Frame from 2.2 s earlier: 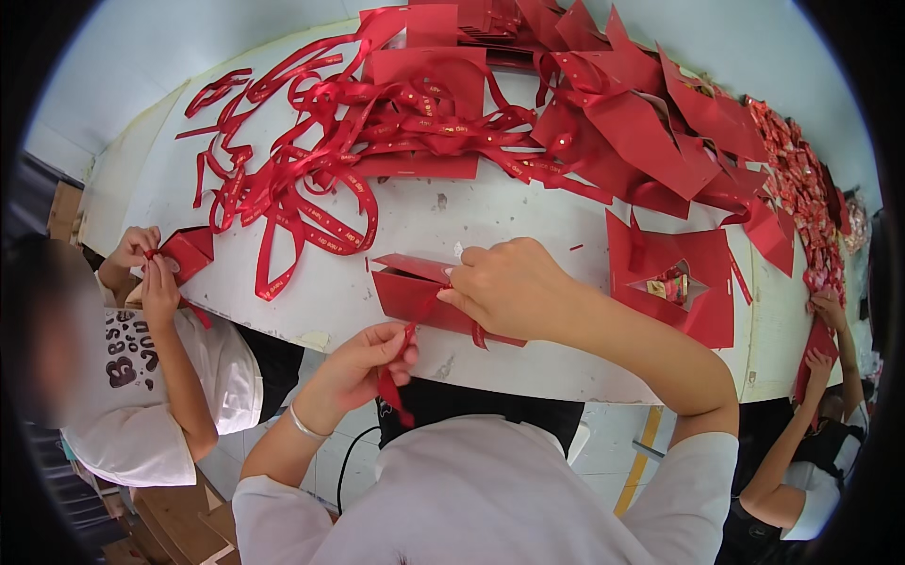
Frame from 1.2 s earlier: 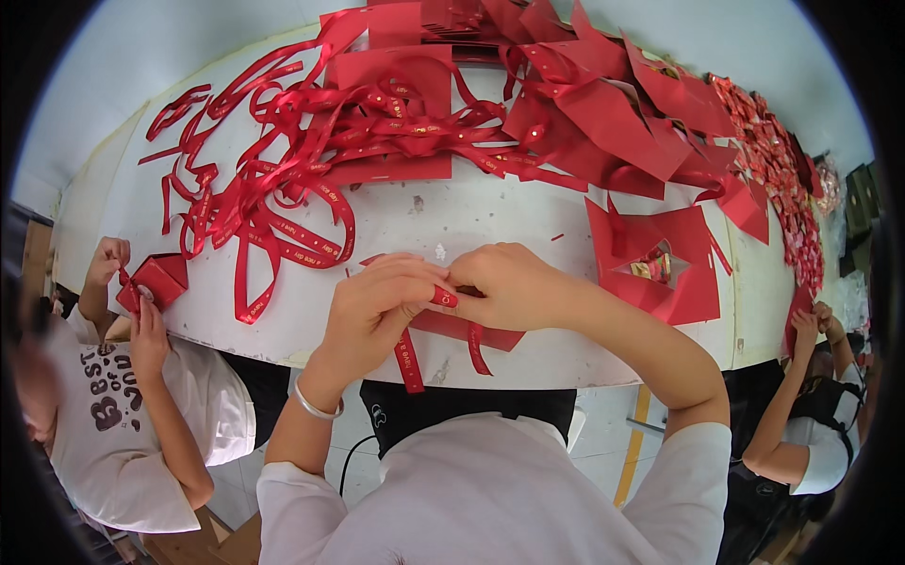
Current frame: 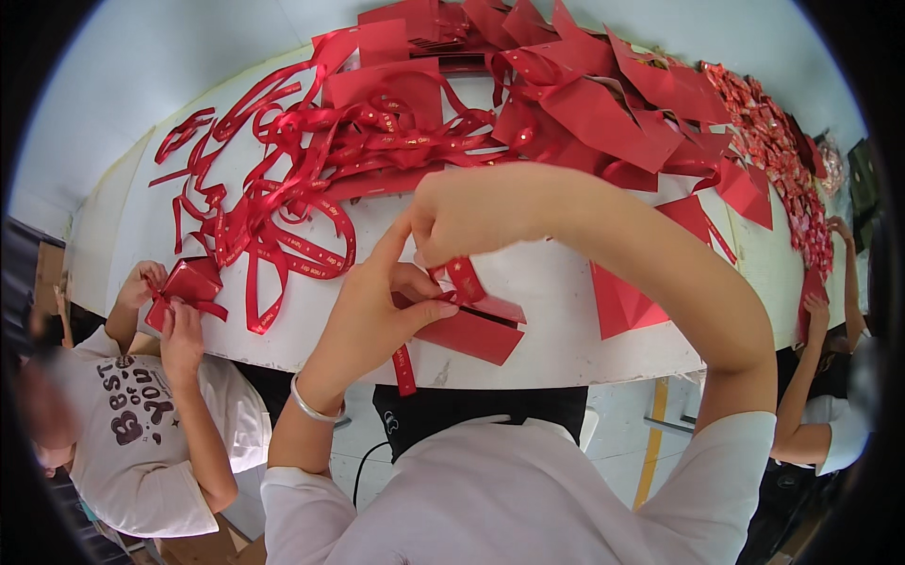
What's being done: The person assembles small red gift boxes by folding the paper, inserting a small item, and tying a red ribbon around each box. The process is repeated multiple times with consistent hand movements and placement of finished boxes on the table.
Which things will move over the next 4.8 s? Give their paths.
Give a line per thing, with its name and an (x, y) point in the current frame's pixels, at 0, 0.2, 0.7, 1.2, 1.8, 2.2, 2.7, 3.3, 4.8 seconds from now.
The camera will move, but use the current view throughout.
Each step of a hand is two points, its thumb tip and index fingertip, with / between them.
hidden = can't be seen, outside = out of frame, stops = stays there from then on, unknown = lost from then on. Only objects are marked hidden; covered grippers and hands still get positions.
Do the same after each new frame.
red paper gift box: (455, 319) (451, 317) (440, 317) (454, 325) (443, 321) (437, 322) (437, 330) (432, 327) (415, 329)
red printed ribbon: (455, 285) (422, 307) (439, 299) (440, 313) (433, 305) (441, 298) (429, 308) (433, 338) (397, 313)
left hand: (445, 311)/(421, 211) (446, 297)/(444, 245) (433, 312)/(455, 276) (431, 318)/(421, 271) (433, 310)/(421, 288) (429, 296)/(427, 285) (419, 307)/(421, 294) (404, 312)/(411, 314) (408, 356)/(404, 351)
right hand: (442, 255)/(466, 257) (451, 296)/(470, 293) (465, 338)/(446, 322) (461, 296)/(429, 279) (450, 284)/(445, 283) (453, 285)/(448, 284) (436, 283)/(432, 287) (429, 315)/(417, 311) (404, 268)/(400, 269)

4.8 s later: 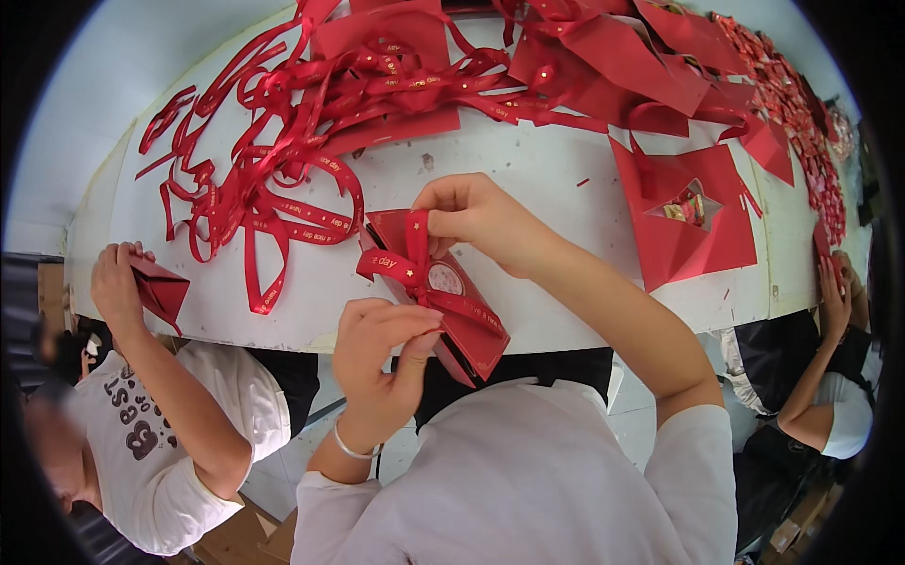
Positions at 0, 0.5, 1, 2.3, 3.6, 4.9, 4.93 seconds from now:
red paper gift box: (438, 294) (418, 283) (409, 237) (436, 237) (423, 225) (436, 215) (437, 214)
red printed ribbon: (416, 277) (408, 255) (424, 221) (431, 232) (426, 214) (439, 205) (443, 207)
left hand: (434, 326)/(429, 321) (389, 332)/(392, 325) (407, 272)/(394, 254) (383, 236)/(369, 237) (399, 245)/(385, 232) (408, 207)/(384, 209) (408, 208)/(382, 210)
right hand: (418, 225)/(413, 226) (453, 219)/(453, 218) (478, 243)/(487, 227) (483, 252)/(479, 239) (449, 225)/(450, 199) (482, 259)/(472, 242) (481, 269)/(474, 251)

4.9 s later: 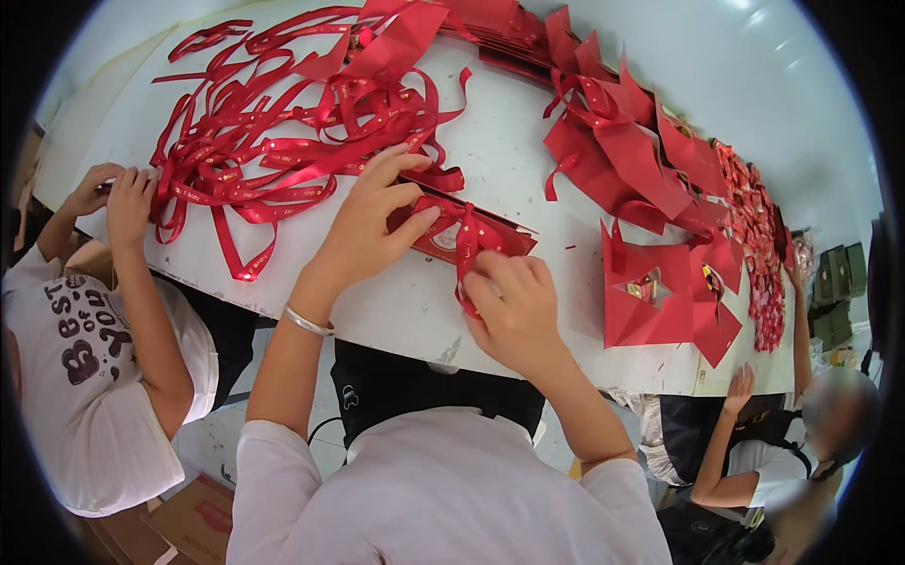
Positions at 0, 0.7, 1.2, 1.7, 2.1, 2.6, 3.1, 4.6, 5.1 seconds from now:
red paper gift box: (460, 233) (458, 226) (447, 228) (469, 223) (452, 219) (468, 236) (406, 93) (284, 9) (284, 9)
red printed ribbon: (467, 229) (463, 215) (456, 219) (475, 218) (456, 216) (481, 231) (413, 75) (284, 4) (284, 4)
red paper gift box: (636, 155) (636, 155) (636, 155) (636, 155) (636, 155) (636, 155) (636, 155) (646, 109) (661, 155)
red printed ribbon: hidden hidden hidden hidden hidden hidden hidden (597, 105) (570, 96)
left hand: (436, 219)/(410, 212) (445, 230)/(407, 214) (398, 190)/(395, 208) (443, 204)/(422, 188) (434, 204)/(425, 191) (436, 245)/(404, 169) (401, 285)/(393, 267) (462, 243)/(468, 217) (564, 156)/(607, 120)
right hand: (480, 291)/(483, 273) (500, 240)/(515, 233) (505, 238)/(507, 228) (489, 249)/(517, 220) (487, 230)/(497, 221) (513, 266)/(527, 226) (452, 107)/(460, 76) (627, 165)/(630, 134) (665, 248)/(689, 198)

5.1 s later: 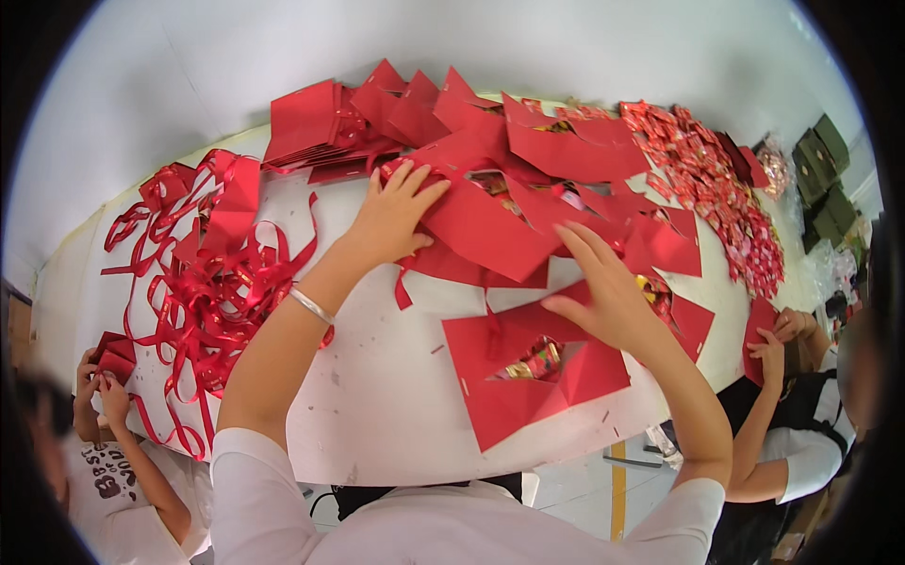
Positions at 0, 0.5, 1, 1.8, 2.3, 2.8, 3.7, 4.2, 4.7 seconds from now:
red paper gift box: (488, 209) (486, 239) (352, 439) (341, 422) (323, 425) (323, 425) (313, 396) (321, 424) (319, 422)
red printed ribbon: (399, 175) (412, 197) (264, 379) (308, 345) (117, 294) (221, 333) (319, 358) (348, 409) (405, 435)
left hand: (420, 240)/(445, 180) (384, 328)/(381, 294) (263, 388)/(273, 349) (353, 409)/(322, 367) (190, 240)/(223, 228) (384, 563)/(409, 530) (323, 444)/(311, 442) (306, 440)/(287, 440) (317, 467)/(289, 426)
right hand: (548, 302)/(558, 232) (527, 246)/(497, 220) (381, 486)/(356, 459) (349, 340)/(356, 325) unknown

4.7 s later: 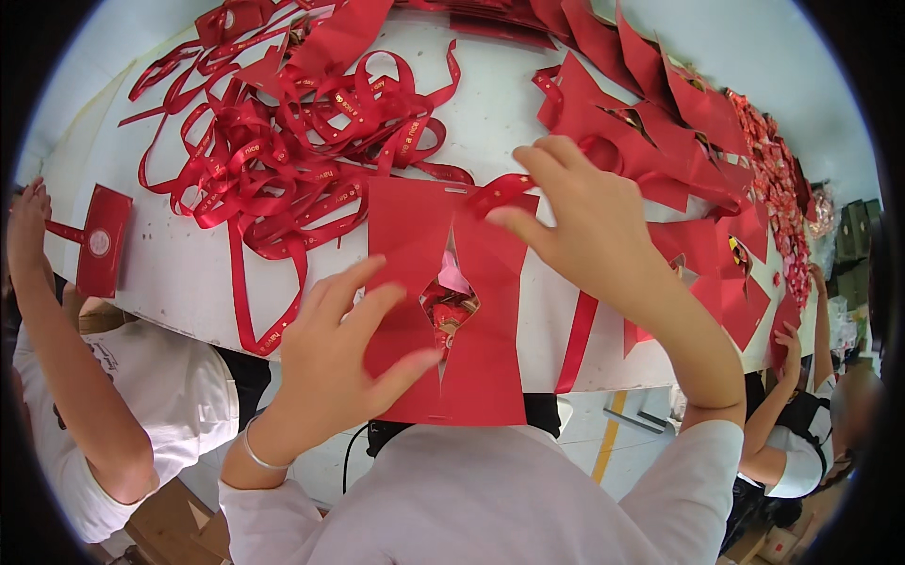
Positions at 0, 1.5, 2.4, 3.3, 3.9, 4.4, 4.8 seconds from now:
red paper gift box: (448, 301) (450, 324) (440, 316) (462, 321) (469, 323) (453, 313) (479, 315)
red printed ribbon: (580, 328) (532, 336) (502, 352) (516, 355) (506, 343) (553, 334) (461, 368)
left hand: (428, 367)/(399, 304) (415, 367)/(395, 284) (401, 353)/(395, 316) (394, 359)/(431, 296) (396, 360)/(429, 280) (433, 345)/(450, 305) (450, 337)/(454, 295)
right hand: (508, 212)/(524, 169) (528, 318)/(517, 289) (491, 346)/(500, 299) (515, 350)/(512, 301) (516, 339)/(512, 301) (561, 333)/(547, 315) (496, 333)/(480, 303)

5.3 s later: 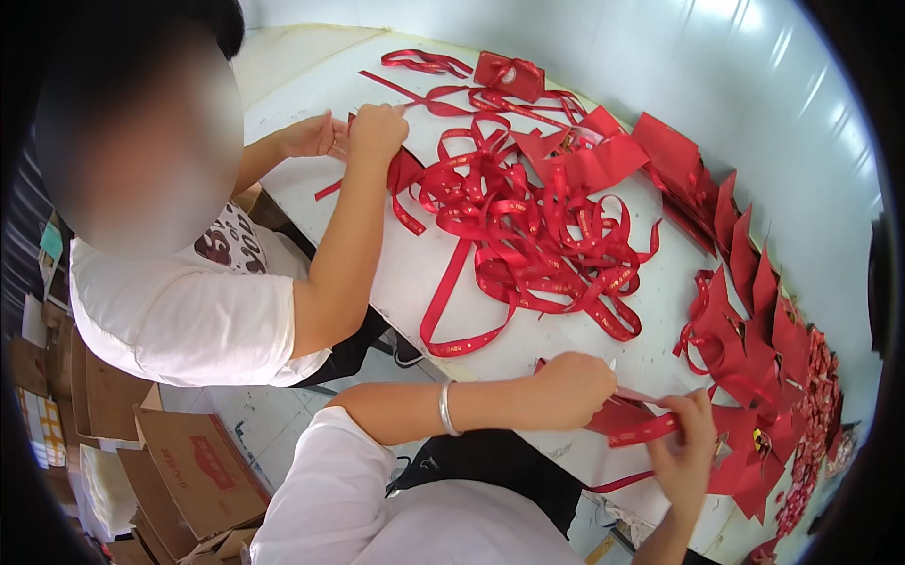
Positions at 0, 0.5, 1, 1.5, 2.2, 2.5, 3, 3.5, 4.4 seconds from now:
red paper gift box: (622, 410) (613, 400) (620, 398) (625, 394) (624, 392) (626, 393) (629, 395) (623, 389) (627, 396)
red printed ribbon: (643, 431) (627, 424) (608, 447) (605, 449) (608, 441) (629, 442) (610, 436) (627, 470) (607, 450)
left hand: (589, 405)/(588, 393) (592, 396)/(603, 379) (592, 405)/(609, 372) (588, 411)/(607, 386) (584, 411)/(604, 390) (588, 413)/(601, 393) (593, 412)/(605, 396) (590, 406)/(597, 390) (586, 415)/(607, 397)
right hand: (645, 433)/(656, 407) (632, 430)/(615, 433) (615, 425)/(593, 443) (609, 412)/(590, 435) (608, 416)/(593, 437) (609, 431)/(627, 411) (608, 427)/(616, 409) (621, 482)/(608, 484) (617, 415)/(591, 445)

